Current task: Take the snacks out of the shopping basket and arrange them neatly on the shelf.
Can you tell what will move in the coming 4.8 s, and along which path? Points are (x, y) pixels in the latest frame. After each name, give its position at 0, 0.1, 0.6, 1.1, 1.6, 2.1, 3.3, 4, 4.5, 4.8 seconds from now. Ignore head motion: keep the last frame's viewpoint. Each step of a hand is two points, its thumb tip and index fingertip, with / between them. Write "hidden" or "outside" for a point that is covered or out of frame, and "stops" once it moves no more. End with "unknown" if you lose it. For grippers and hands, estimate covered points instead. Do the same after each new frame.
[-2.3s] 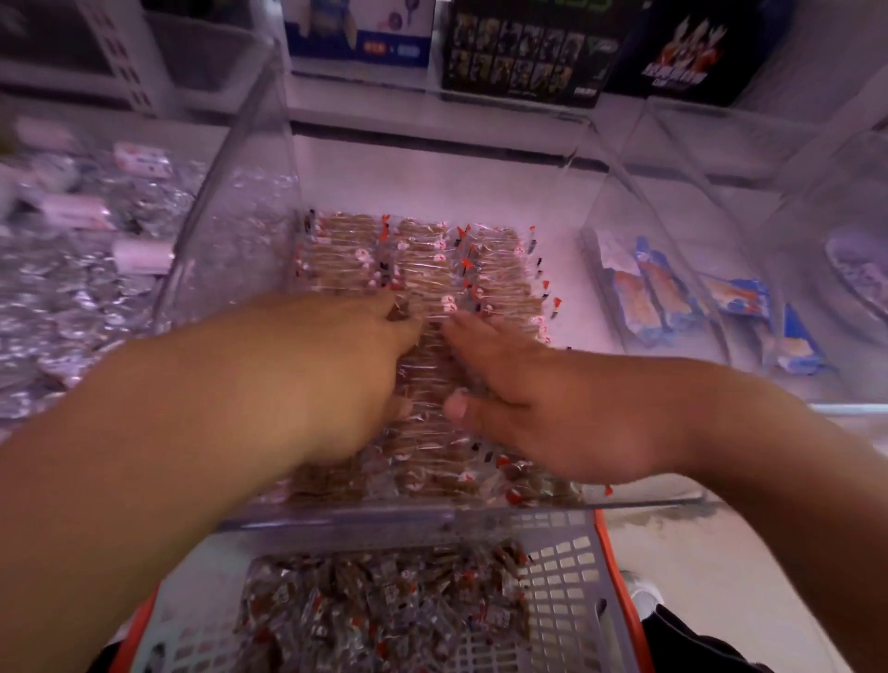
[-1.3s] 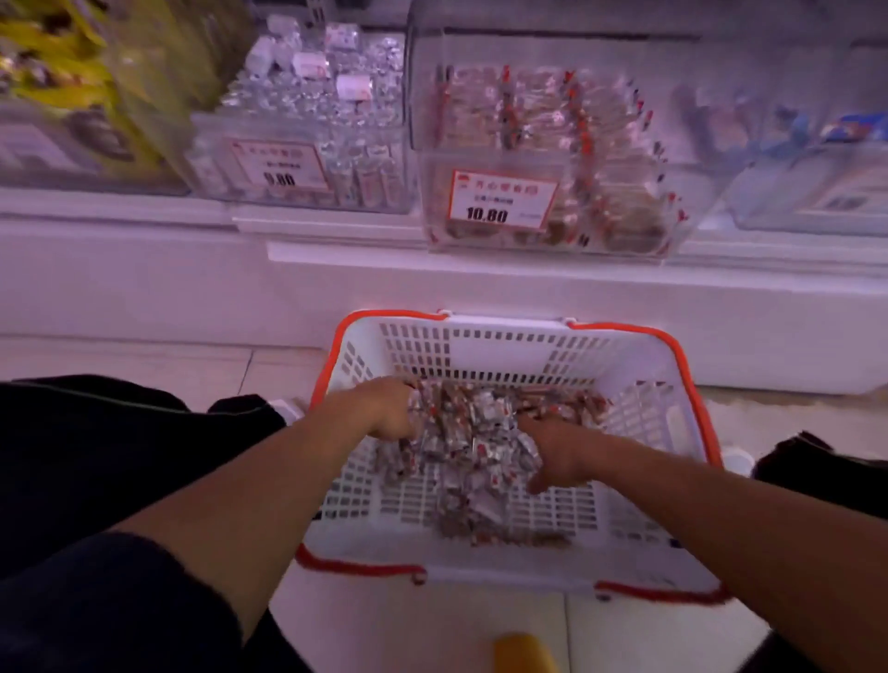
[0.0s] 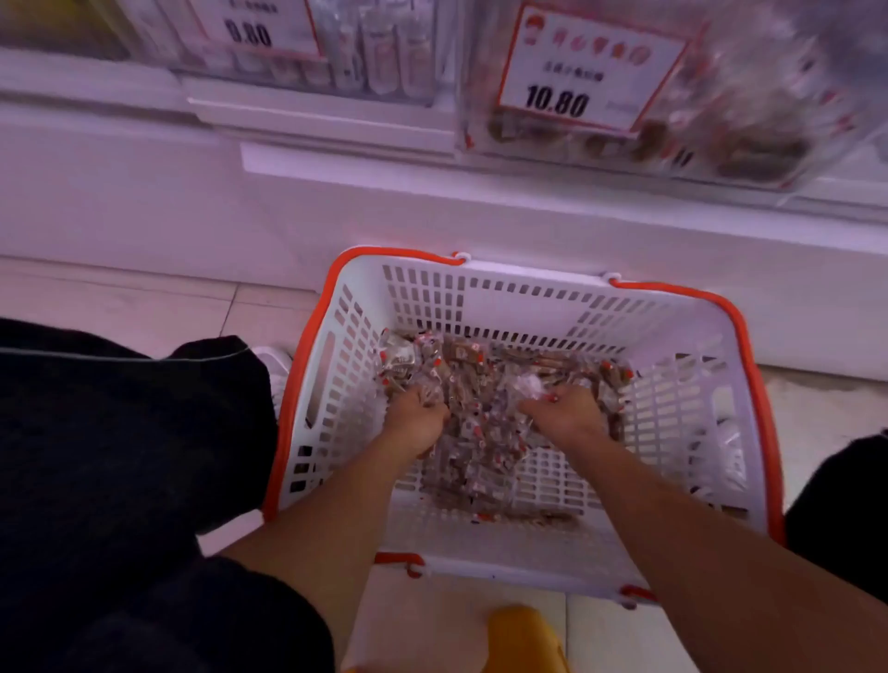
bunch of clear-wrapped brown snacks: hidden (491, 393) (687, 127) outside outside outside outside hidden hidden hidden
left hand: (441, 402)/(441, 405) (468, 387)/(467, 395) outside/(832, 90) outside outside outside outside (448, 457)/(407, 438) (449, 426)/(413, 414) (436, 437)/(411, 410)
right hand: (515, 400)/(531, 414) (508, 396)/(530, 407) (769, 234)/(729, 195) outside (754, 41)/outside outside outside (516, 488)/(573, 438) (484, 424)/(538, 401) (488, 427)/(525, 402)

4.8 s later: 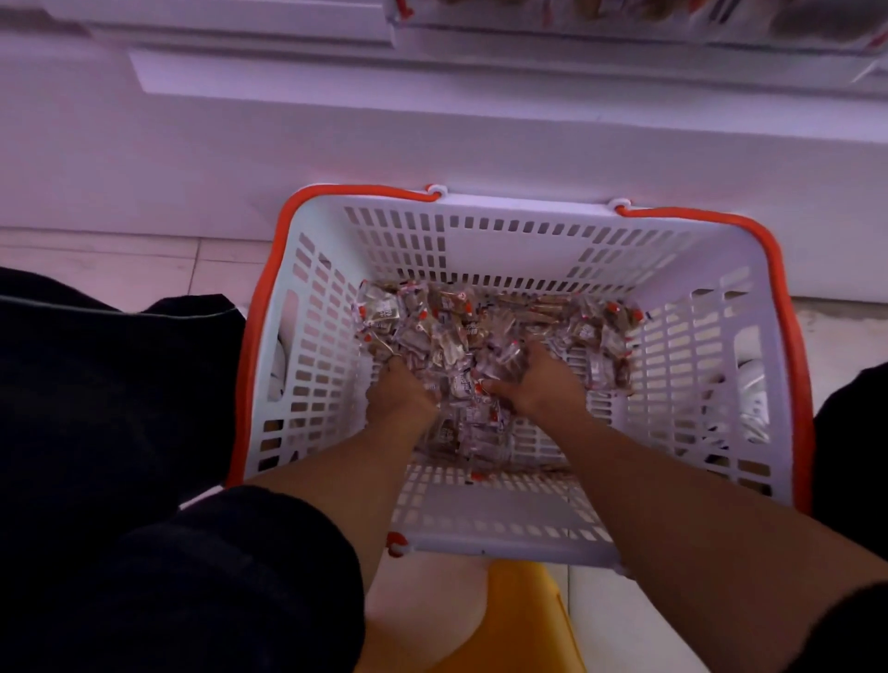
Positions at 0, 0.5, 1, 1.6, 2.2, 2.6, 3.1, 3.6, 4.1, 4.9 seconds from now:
bunch of clear-wrapped brown snacks: hidden hidden (510, 309) outside hidden hidden hidden outside outside outside
left hand: (426, 395)/(400, 368) (439, 416)/(433, 425) (493, 304)/(474, 325) unknown
right hand: (482, 382)/(523, 353) (509, 366)/(517, 372) (582, 328)/(588, 329) outside unknown

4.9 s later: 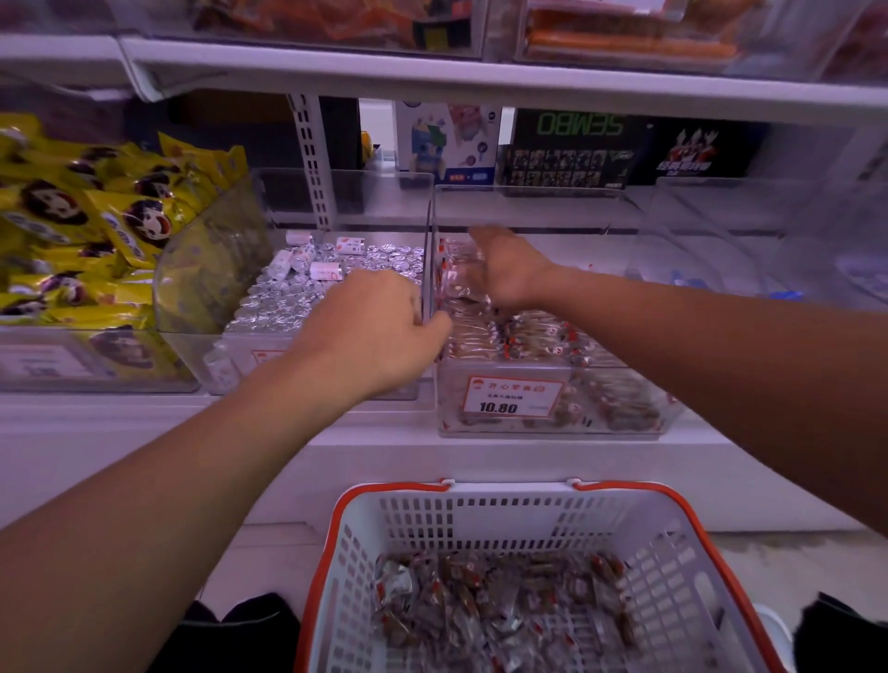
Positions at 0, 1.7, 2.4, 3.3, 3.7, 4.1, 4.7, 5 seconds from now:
bunch of clear-wrapped brown snacks: (459, 278) hidden hidden hidden hidden hidden (483, 283) (483, 283)
bunch of clear-wrapped brown snacks: hidden hidden outside outside outside outside (655, 528) (665, 405)
left hand: (442, 309)/(404, 340) outside outside outside (407, 626)/outside (420, 651)/(425, 668) (601, 454)/(641, 476) (602, 385)/(606, 348)
right hand: (462, 270)/(471, 237) outside outside outside outside outside (642, 527)/(609, 477) (638, 419)/(616, 331)

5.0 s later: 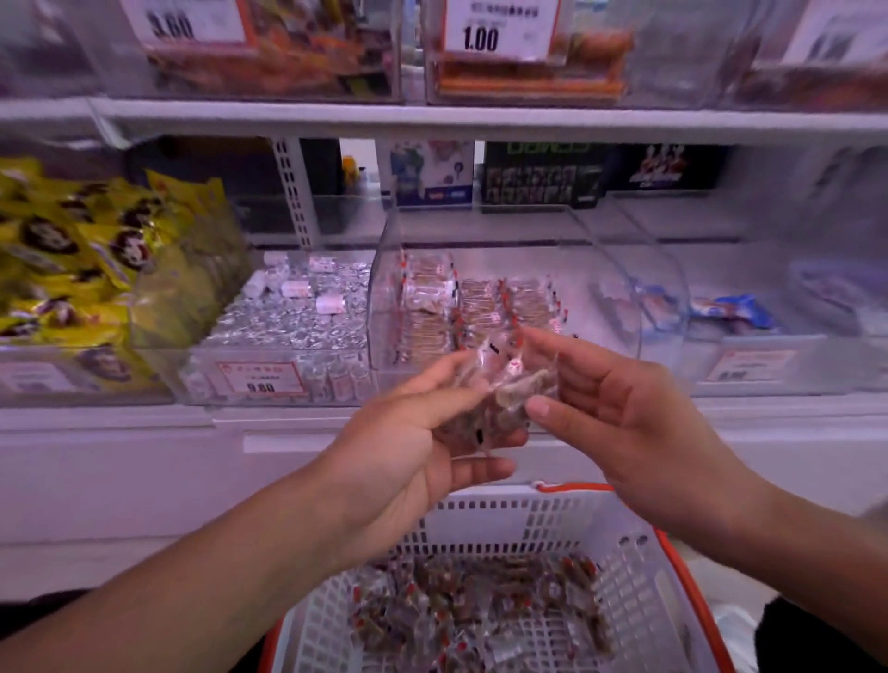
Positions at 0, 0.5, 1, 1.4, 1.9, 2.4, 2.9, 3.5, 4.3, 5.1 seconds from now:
bunch of clear-wrapped brown snacks: (497, 393) (469, 393) (420, 292) (408, 296) (406, 297) (405, 301) (403, 315) hidden hidden hidden
bunch of clear-wrapped brown snacks: hidden hidden hidden hidden hidden hidden hidden hidden (459, 657) (458, 547)
left hand: (488, 382)/(508, 351) (450, 336)/(469, 357) (389, 316)/(339, 362) (383, 342)/(361, 369) (385, 343)/(365, 367) (384, 339)/(367, 368) (397, 324)/(345, 357) (445, 670)/(425, 635) (454, 655)/(426, 615) (438, 552)/(430, 564)
right hand: (529, 412)/(516, 336) (485, 425)/(482, 335) (450, 303)/(466, 296) (426, 312)/(439, 289) (418, 314)/(431, 278) (409, 313)/(413, 256) (394, 289)/(408, 257) outside/(513, 624) outside/(472, 670) (493, 575)/(482, 566)

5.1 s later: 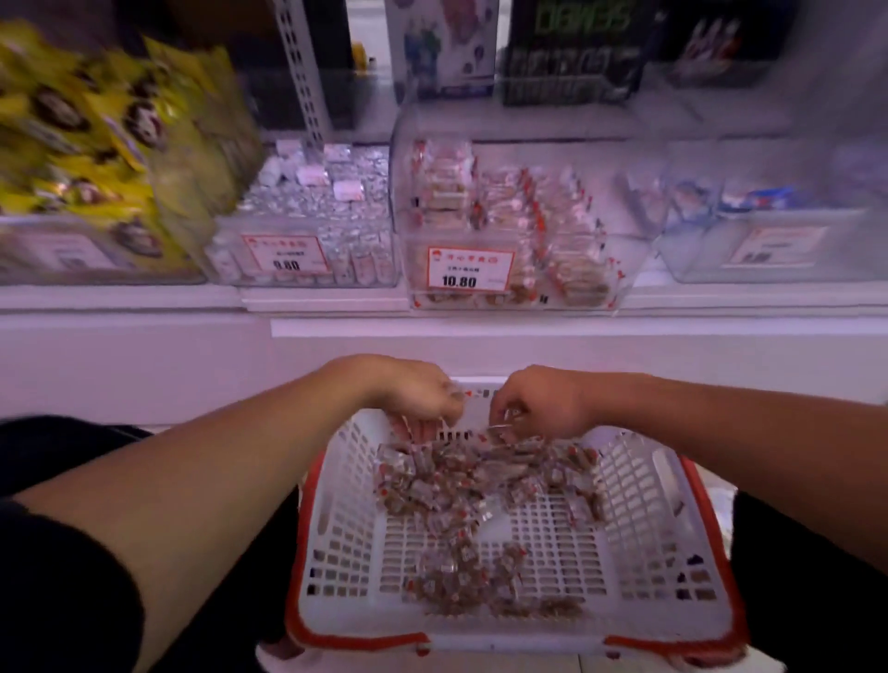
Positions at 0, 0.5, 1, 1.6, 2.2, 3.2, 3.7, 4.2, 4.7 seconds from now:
bunch of clear-wrapped brown snacks: (475, 416) (502, 261) (493, 255) (482, 267) (506, 163) (442, 193) (430, 194) hidden hidden
left hand: (456, 417)/(450, 425) (512, 213)/(541, 269) (518, 224)/(527, 267) (526, 309)/(527, 298) (436, 138)/(391, 204) (407, 213)/(379, 238) (415, 274)/(378, 290) (466, 579)/(436, 549) (473, 573)/(435, 549)
right hand: (507, 436)/(497, 431) (527, 276)/(512, 228) (534, 263)/(534, 175) (504, 271)/(478, 176) (512, 183)/(518, 156) (432, 215)/(430, 166) (460, 124)/(456, 147) (538, 604)/(565, 588) (510, 592)/(536, 576)

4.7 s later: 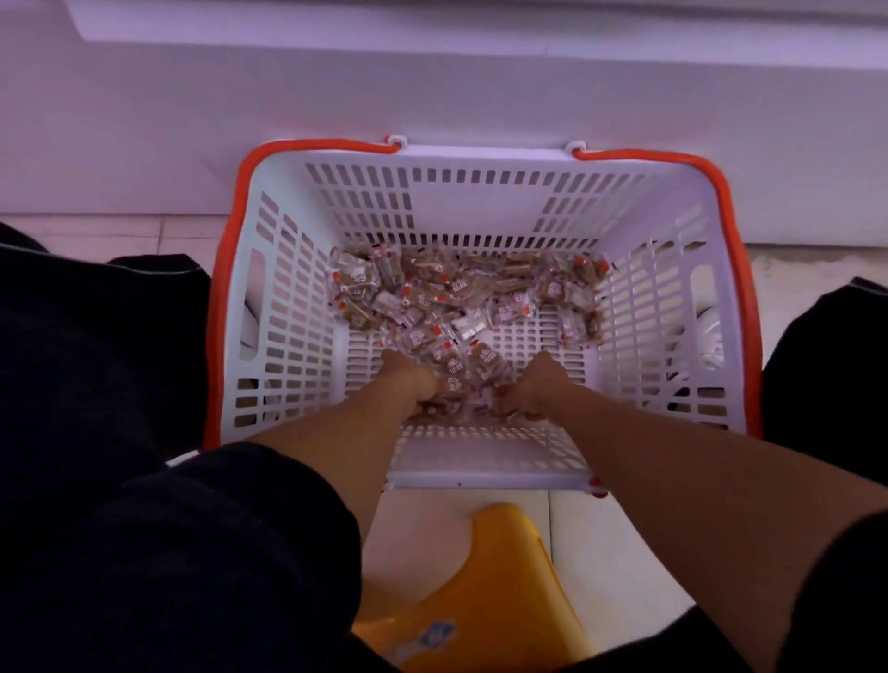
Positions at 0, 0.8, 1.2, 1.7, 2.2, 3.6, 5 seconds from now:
bunch of clear-wrapped brown snacks: hidden (449, 390) (481, 283) outside hidden hidden outside
left hand: (446, 391)/(405, 365) (419, 368)/(408, 363) (443, 268)/(447, 263) unknown
right hand: (485, 411)/(515, 395) (494, 413)/(498, 403) (544, 292)/(531, 281) unknown

